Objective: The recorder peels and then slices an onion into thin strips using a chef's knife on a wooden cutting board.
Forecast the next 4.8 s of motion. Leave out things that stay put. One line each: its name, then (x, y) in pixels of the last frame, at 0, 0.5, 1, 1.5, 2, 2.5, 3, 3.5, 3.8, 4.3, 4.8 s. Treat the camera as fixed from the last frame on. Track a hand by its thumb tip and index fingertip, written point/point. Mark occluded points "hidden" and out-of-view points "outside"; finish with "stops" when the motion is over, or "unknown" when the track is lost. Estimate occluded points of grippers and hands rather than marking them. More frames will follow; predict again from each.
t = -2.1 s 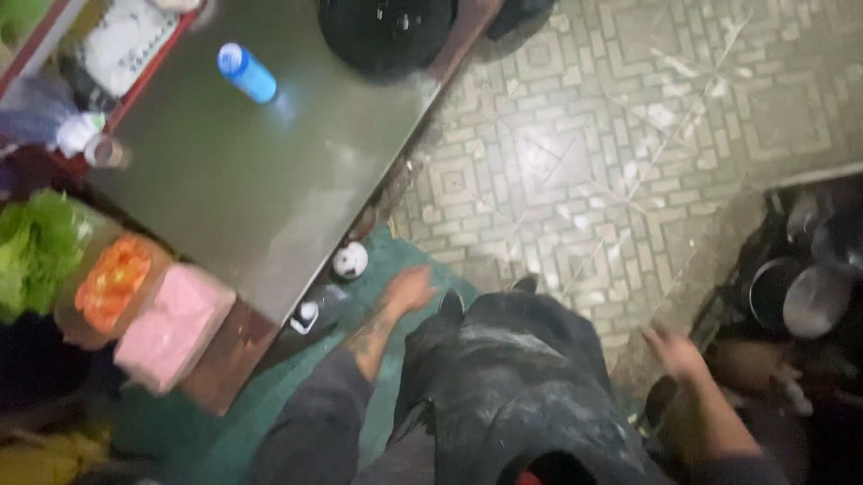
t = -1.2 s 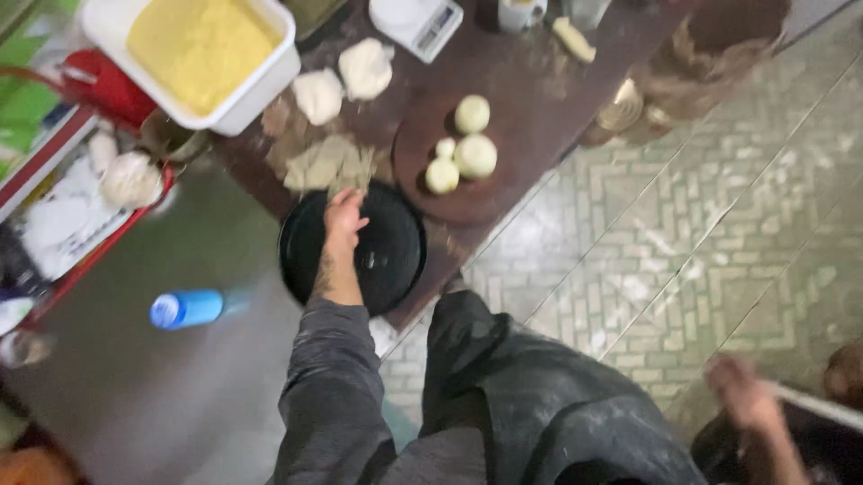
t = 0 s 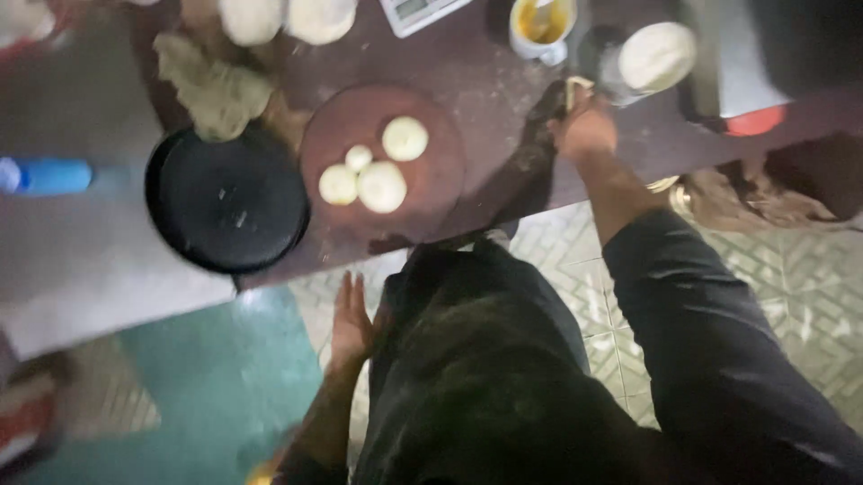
chef's knife: (577, 92) (575, 213) (458, 274) (397, 257) (329, 234) (221, 259) (271, 223) (288, 246) (298, 265) (253, 330) (224, 268)
medium white onion: (338, 185) (338, 185) (347, 187) (340, 208) (296, 253) (276, 260) (253, 256) (294, 273) (288, 283) (283, 221) (267, 222)
left hand: (386, 306)/(360, 273) (352, 241)/(314, 205) (345, 206)/(321, 176) (335, 228)/(323, 185) (250, 299)/(285, 225) (239, 312)/(262, 233) (166, 297)/(240, 221) (223, 312)/(271, 216) (222, 299)/(291, 251) (221, 225)/(258, 200) (194, 230)/(232, 193)
right hand: (556, 119)/(588, 77) (563, 212)/(560, 208) (455, 315)/(466, 298) (391, 298)/(408, 292) (308, 315)/(345, 286) (231, 326)/(266, 305) (225, 315)/(297, 298) (261, 340)/(322, 315) (275, 339)/(332, 323) (272, 353)/(309, 332) (249, 304)/(285, 286)

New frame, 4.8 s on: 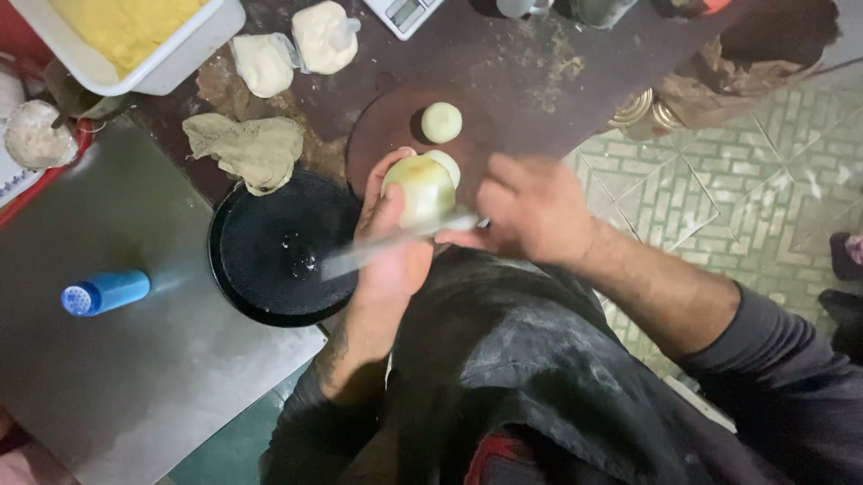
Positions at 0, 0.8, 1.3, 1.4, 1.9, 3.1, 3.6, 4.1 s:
chef's knife: (405, 240) (397, 221) (436, 199) (423, 201) (396, 287) (392, 222) (343, 174) (370, 177)
medium white onion: (419, 191) (396, 192) (402, 221) (407, 226) (354, 188) (307, 165) (353, 157) (347, 151)
onion peel layer: hidden hidden hidden hidden hidden (347, 206) (373, 222) (373, 213)
small onion peel scrap: hidden hidden (460, 196) (454, 199) (422, 261) (412, 134) stops
left hand: (394, 190)/(408, 152) (355, 186)/(392, 164) (366, 218)/(391, 160) (387, 227)/(412, 176) (308, 175)/(345, 148) (256, 172)/(307, 146) (315, 155)/(352, 147) (309, 166)/(344, 141)
right hand: (456, 248)/(496, 204) (412, 238)/(459, 197) (450, 231)/(491, 193) (449, 241)/(492, 194) (431, 284)/(452, 244) (384, 260)/(415, 206) (367, 215)/(402, 159) (386, 203)/(419, 168)

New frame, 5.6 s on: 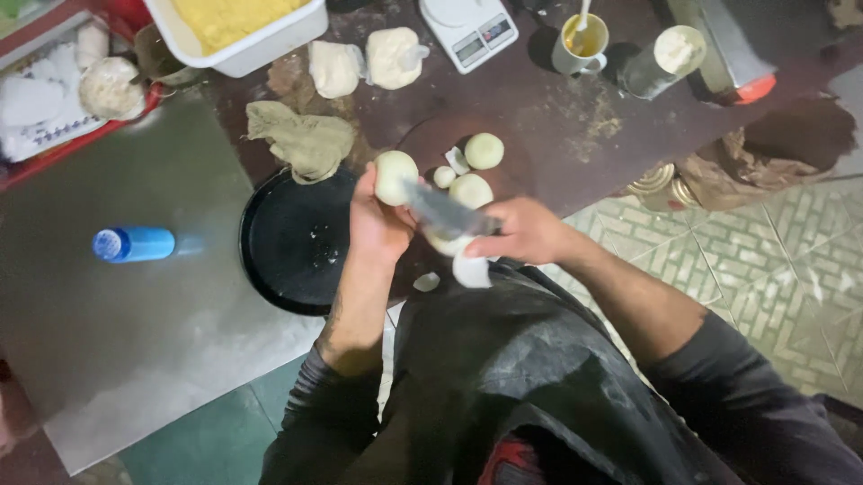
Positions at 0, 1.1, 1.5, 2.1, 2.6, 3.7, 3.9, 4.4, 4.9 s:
chef's knife: (452, 216) (561, 180) (645, 210) (632, 182) (404, 249) (483, 321) (518, 304) (539, 247) (558, 236)
medium white onion: (394, 176) (418, 197) stops
large white onion: (471, 191) (471, 191) (471, 191) (471, 191) (471, 191) (471, 191) (471, 191) (471, 191) (493, 183)
onion peel layer: (465, 261) (534, 224) (617, 245) (610, 224) (431, 296) hidden hidden hidden hidden
small onion peel scrap: (456, 159) (456, 159) (462, 151) (452, 137) hidden hidden hidden hidden hidden
left hand: (373, 168)/(404, 167) (432, 282)/(436, 276) (440, 158)/(447, 143) (446, 144)/(442, 138) (395, 267)/(423, 258) (63, 375)/(79, 340) (389, 324)/(389, 312) (443, 255)/(415, 225) (510, 203)/(488, 168)
right hand: (472, 254)/(477, 238) (546, 224)/(553, 227) (621, 245)/(624, 251) (621, 221)/(618, 223) (424, 288)/(448, 267) (487, 355)/(500, 361) (523, 344)/(523, 341) (569, 294)/(568, 281) (578, 274)/(587, 264)

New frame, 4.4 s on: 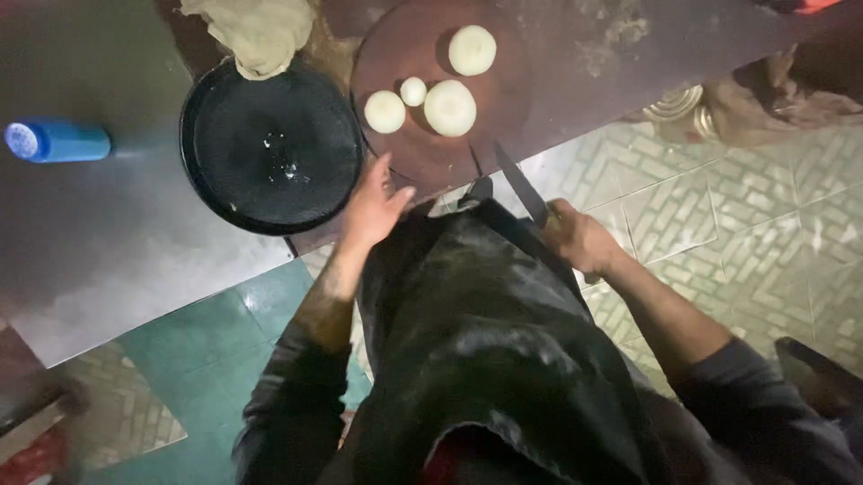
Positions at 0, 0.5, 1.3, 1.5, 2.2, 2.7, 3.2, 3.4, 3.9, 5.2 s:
chef's knife: (526, 193) (548, 183) (486, 128) (484, 126) (504, 146) (520, 175) (535, 206) (501, 162) (496, 148) (466, 142)
medium white onion: (384, 110) (384, 110) (384, 110) (384, 110) (394, 120) (374, 92) (364, 21) stops
large white onion: (450, 108) (481, 114) (483, 112) (485, 114) (484, 117) (484, 117) (484, 114) (482, 118) (448, 137) (457, 141)
tiny white onion: (413, 92) (413, 92) (413, 92) (413, 92) (411, 91) (410, 91) outside outside hidden hidden
left hand: (414, 196)/(386, 158) (498, 139)/(476, 94) (487, 140)/(470, 97) (487, 139)/(470, 98) (449, 141)/(452, 98) (412, 106)/(391, 76) (482, 115)/(453, 62) (494, 144)/(461, 94) (456, 170)/(438, 120) (454, 164)/(462, 143)
right hand: (551, 247)/(553, 233) (562, 228)/(575, 217) (526, 178)/(530, 160) (512, 166)/(516, 148) (548, 197)/(552, 197) (549, 211)/(562, 209) (560, 244)/(568, 237) (550, 227)/(560, 225) (527, 195)/(537, 186) (487, 164)/(492, 162)

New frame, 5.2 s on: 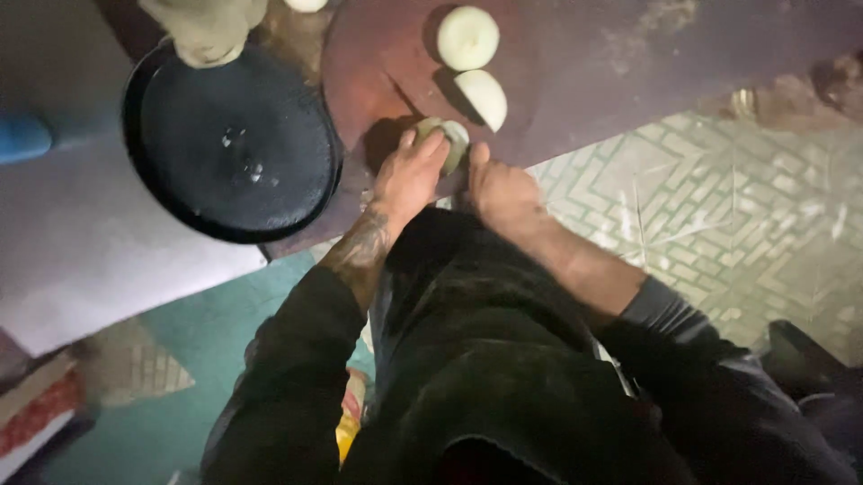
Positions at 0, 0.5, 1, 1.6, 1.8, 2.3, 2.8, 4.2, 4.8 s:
chef's knife: (450, 143) (450, 143) (449, 140) (446, 138) (446, 133) (442, 133) (434, 138) (439, 156) (433, 117)
large white onion: (440, 143) (437, 152) (438, 150) (436, 145) (441, 150) (438, 149) (433, 150) (445, 151) (434, 110)
left hand: (434, 173)/(445, 150) (435, 180)/(441, 151) (437, 181)/(443, 152) (438, 177)/(443, 149) (440, 171)/(444, 144) (440, 170)/(441, 142) (438, 171)/(438, 148) (426, 175)/(426, 161) (430, 161)/(430, 144)

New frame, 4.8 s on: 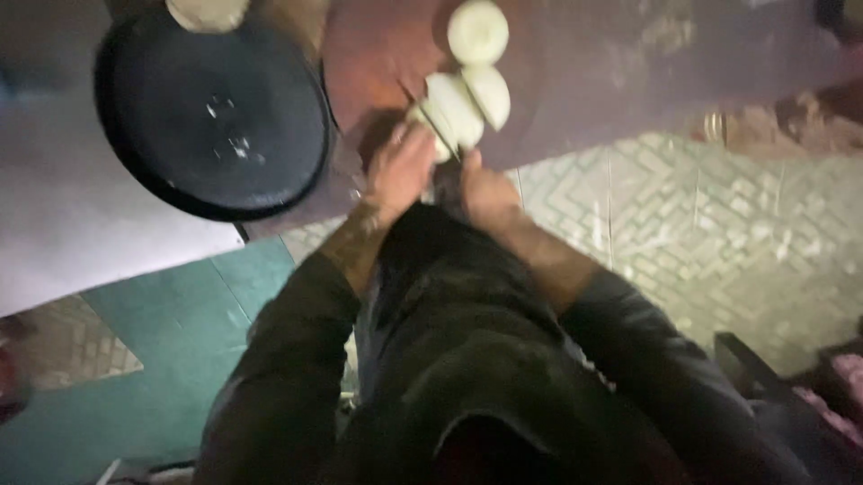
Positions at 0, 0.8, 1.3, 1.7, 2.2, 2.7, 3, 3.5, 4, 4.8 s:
chef's knife: (437, 128) (443, 178) (431, 161) (435, 175) (433, 171) (437, 160) (431, 153) (437, 164) (430, 153) (430, 158)
large white onion: (440, 121) (448, 170) (439, 146) (450, 164) (446, 157) (437, 146) (441, 144) (442, 148) (440, 143) (433, 137)
left hand: (432, 170)/(433, 154) (429, 181)/(430, 175) (422, 169)/(426, 154) (427, 186)/(431, 172) (430, 176)/(434, 163) (428, 179)/(432, 171) (428, 179)/(432, 166) (427, 171)/(429, 164) stops
right hand: (473, 192)/(479, 182) (465, 205)/(468, 192) (458, 198)/(465, 181) (462, 206)/(467, 188) (461, 206)/(470, 184) (469, 216)/(479, 195) (463, 204)/(472, 190) (462, 203)/(468, 180) (459, 207)/(475, 183) (462, 207)/(476, 199)

